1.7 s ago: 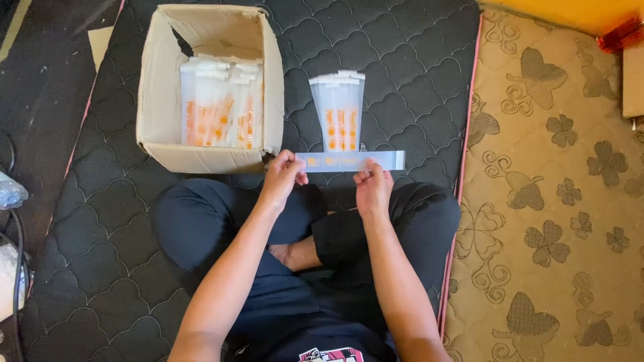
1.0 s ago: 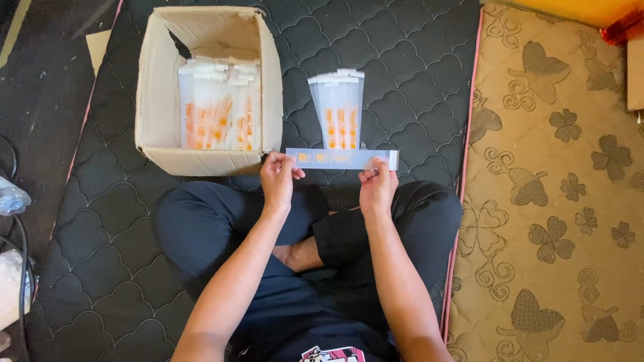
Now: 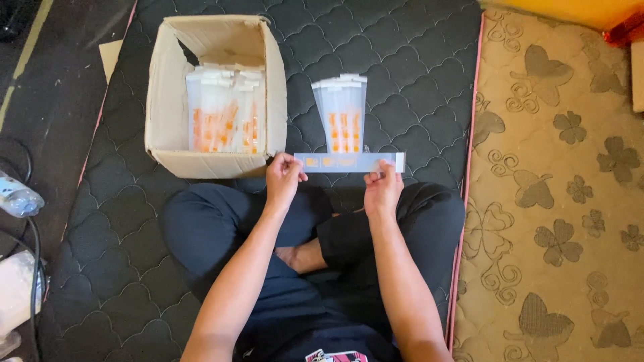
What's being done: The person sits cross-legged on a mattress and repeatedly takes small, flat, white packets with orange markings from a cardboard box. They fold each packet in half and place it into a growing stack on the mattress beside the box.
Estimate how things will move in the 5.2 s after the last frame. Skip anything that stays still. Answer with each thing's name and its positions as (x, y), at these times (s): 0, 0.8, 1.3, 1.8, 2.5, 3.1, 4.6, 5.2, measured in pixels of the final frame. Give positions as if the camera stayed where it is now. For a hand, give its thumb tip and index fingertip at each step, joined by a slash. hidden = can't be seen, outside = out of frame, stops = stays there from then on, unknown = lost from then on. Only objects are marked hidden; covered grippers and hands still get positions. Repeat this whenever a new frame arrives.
translucent white packet with orange print: (348, 163) (348, 181) (327, 168) (324, 160) (327, 160) (327, 162) (352, 164) (337, 167)
left hand: (299, 165)/(299, 164) (335, 173)/(333, 165) (317, 125)/(315, 132) (316, 116)/(314, 121) (317, 117)/(315, 121) (319, 118)/(318, 122) (316, 161)/(312, 155) (297, 169)/(296, 171)
right hand: (381, 161)/(386, 164) (350, 160)/(354, 161) (325, 178)/(328, 176) (318, 194)/(321, 193) (318, 195)/(323, 192) (317, 198)/(322, 190) (366, 170)/(367, 170) (361, 164)/(364, 166)

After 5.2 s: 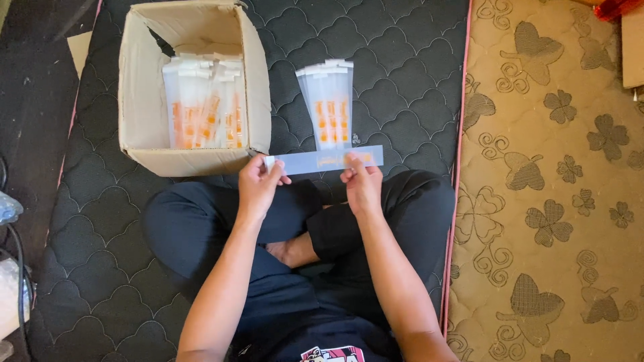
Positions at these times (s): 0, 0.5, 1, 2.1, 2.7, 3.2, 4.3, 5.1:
translucent white packet with orange print: (324, 160) (309, 154) (312, 156) (333, 171) (323, 166) (317, 163) (316, 160) (335, 150)
left hand: (282, 164)/(281, 166) (263, 155)/(261, 154) (263, 156)/(262, 155) (323, 152)/(322, 150) (311, 109)/(312, 112) (307, 107)/(308, 108) (303, 103)/(304, 103) (327, 144)/(329, 138)
right hand: (348, 155)/(352, 157) (360, 152)/(359, 151) (364, 152)/(364, 154) (335, 149)/(337, 138) (321, 180)/(331, 155) (313, 193)/(316, 183) (315, 189)/(317, 188) (346, 146)/(328, 145)

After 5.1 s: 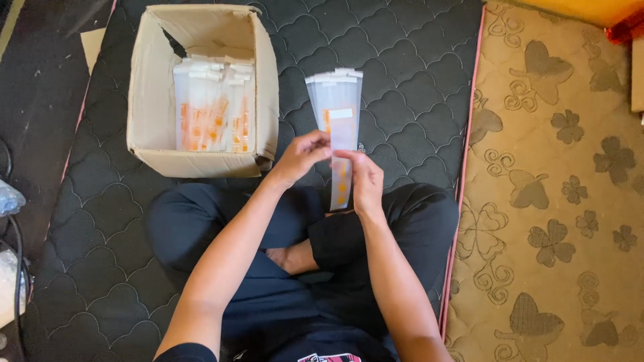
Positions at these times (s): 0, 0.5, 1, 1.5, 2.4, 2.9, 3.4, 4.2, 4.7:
translucent white packet with orange print: (342, 159) (330, 159) (331, 166) (327, 165) (332, 116) stops
translucent white packet with orange print: hidden hidden hidden hidden hidden hidden hidden (208, 113) (201, 74)
left hand: (334, 152)/(337, 146) (326, 126)/(322, 133) (327, 128)/(324, 138) (321, 123)/(324, 125) (323, 82)/(323, 78) (355, 70)/(356, 40) (212, 69)/(211, 70) (220, 95)/(218, 94) (191, 63)/(190, 62)
right hand: (354, 156)/(335, 153) (333, 177)/(328, 171) (333, 213)/(332, 206) (331, 212)/(330, 205) (340, 147)/(339, 146) (340, 140)/(346, 140) (342, 129)/(341, 130) (340, 130)/(340, 127) (335, 130)/(337, 127)

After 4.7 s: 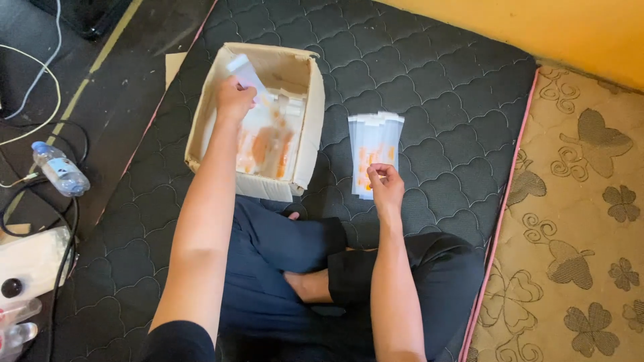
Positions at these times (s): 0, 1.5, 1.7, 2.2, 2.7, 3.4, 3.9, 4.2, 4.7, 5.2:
translucent white packet with orange print: (258, 101) (344, 203) (351, 203) (352, 200) (364, 205) (376, 214) (360, 207) (359, 212) (352, 207) (352, 207)
left hand: (251, 91)/(250, 89) (310, 184)/(310, 190) (317, 189)/(316, 197) (319, 187)/(316, 193) (326, 206)/(326, 203) (389, 185)/(391, 186) (365, 153)/(366, 154) (365, 155)/(364, 155) (351, 151)/(353, 151) (351, 151)/(352, 151)
right hand: (370, 169)/(372, 166) (388, 219)/(391, 214) (400, 216)/(402, 211) (403, 210)/(405, 206) (411, 201)/(413, 197) (384, 201)/(407, 172) (350, 218)/(369, 187) (349, 240)/(355, 235) (345, 249)/(352, 248) (345, 248)/(351, 247)

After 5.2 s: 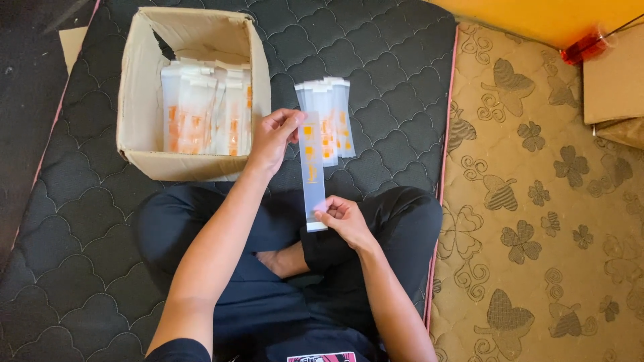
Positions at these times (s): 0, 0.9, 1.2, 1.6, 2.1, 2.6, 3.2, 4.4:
translucent white packet with orange print: (313, 172) (348, 167) (342, 170) (335, 166) (335, 165) (336, 166) (333, 177) (312, 163)
left hand: (302, 115)/(303, 114) (306, 172)/(303, 169) (303, 173)/(301, 173) (279, 163)/(280, 161) (279, 161)/(280, 157) (280, 166)/(280, 162) (322, 178)/(318, 164) (307, 118)/(308, 120)
right hand: (312, 214)/(318, 212) (322, 173)/(326, 174) (316, 168)/(321, 174) (358, 164)/(363, 167) (364, 163)/(368, 163) (366, 164)/(369, 164) (339, 153)/(342, 152) (313, 215)/(315, 208)

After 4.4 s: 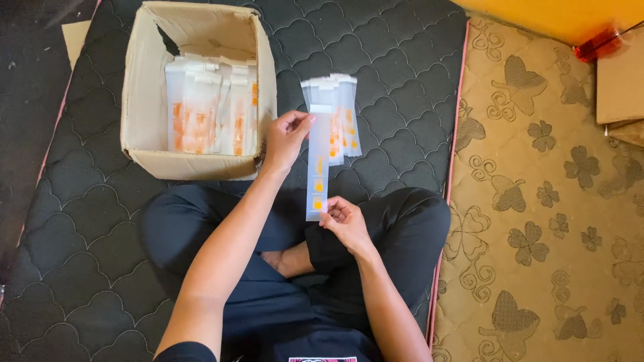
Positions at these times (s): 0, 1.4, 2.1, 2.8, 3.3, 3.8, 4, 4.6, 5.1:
translucent white packet with orange print: (319, 163) (313, 174) (340, 172) (308, 185) (312, 192) (312, 193) (312, 193) (351, 163) (350, 166)
left hand: (315, 117)/(315, 119) (313, 133)/(312, 130) (336, 154)/(338, 136) (311, 127)/(310, 127) (314, 133)/(314, 133) (315, 136)/(316, 134) (315, 135)/(315, 134) (298, 159)/(297, 141) (317, 162)/(318, 164)
right hand: (319, 215)/(321, 208) (313, 222)/(313, 222) (351, 161)/(340, 158) (308, 218)/(307, 212) (314, 230)/(313, 223) (315, 230)/(314, 222) (314, 229)/(313, 222) (391, 168)/(412, 156) (332, 164)/(333, 165)

